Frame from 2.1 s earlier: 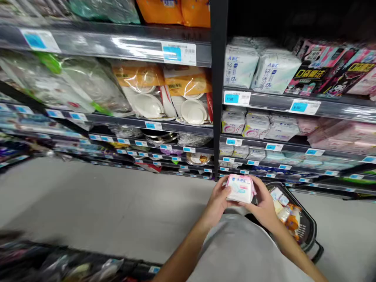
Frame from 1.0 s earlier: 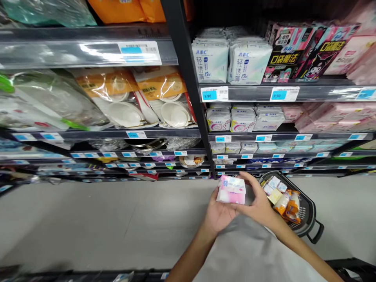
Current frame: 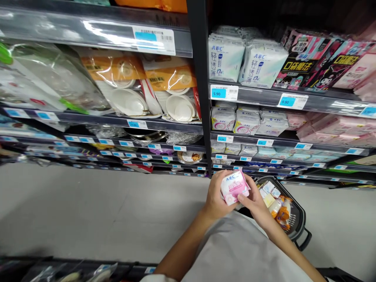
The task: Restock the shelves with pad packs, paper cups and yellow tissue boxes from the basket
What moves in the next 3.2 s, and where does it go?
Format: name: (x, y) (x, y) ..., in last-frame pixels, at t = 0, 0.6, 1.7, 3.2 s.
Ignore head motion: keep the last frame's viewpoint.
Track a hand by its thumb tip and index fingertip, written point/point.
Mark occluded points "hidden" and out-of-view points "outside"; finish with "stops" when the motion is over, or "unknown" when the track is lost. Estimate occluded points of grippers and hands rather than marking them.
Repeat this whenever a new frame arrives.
left hand: (240, 199)/(228, 173) (237, 198)/(219, 165) (230, 195)/(221, 161) (233, 198)/(221, 169)
right hand: (237, 194)/(237, 175) (234, 199)/(236, 176) (241, 193)/(253, 169) (232, 201)/(242, 169)

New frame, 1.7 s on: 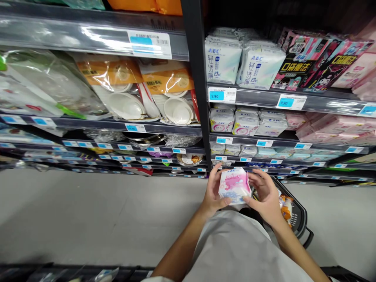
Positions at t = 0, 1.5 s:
left hand: (231, 199)/(221, 163) (234, 202)/(220, 171)
right hand: (242, 196)/(253, 171) (233, 204)/(242, 171)

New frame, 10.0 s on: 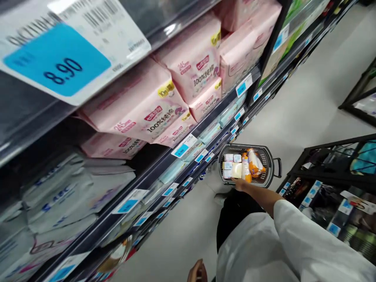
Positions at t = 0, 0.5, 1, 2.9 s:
pink and white ABC pad pack: (227, 174) (226, 179) (224, 185) outside

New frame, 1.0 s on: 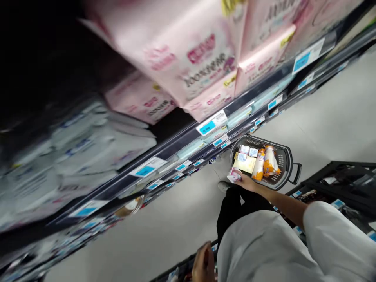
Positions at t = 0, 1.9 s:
pink and white ABC pad pack: (234, 175) outside
left hand: (211, 244)/(212, 240) outside
right hand: (234, 181)/(233, 172) outside

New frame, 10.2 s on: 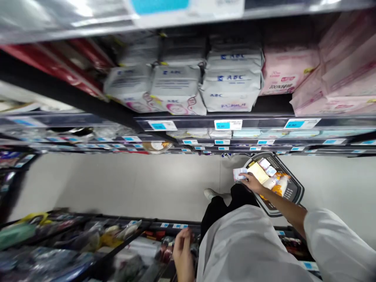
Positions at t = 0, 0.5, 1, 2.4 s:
pink and white ABC pad pack: (240, 174) (191, 216) (131, 259) outside
left hand: (187, 231)/(187, 230) (175, 234)/(180, 204) (118, 280)/(142, 231) outside/(66, 261)
right hand: (240, 178)/(240, 175) (199, 235)/(197, 224) outside/(135, 278) outside/(103, 252)

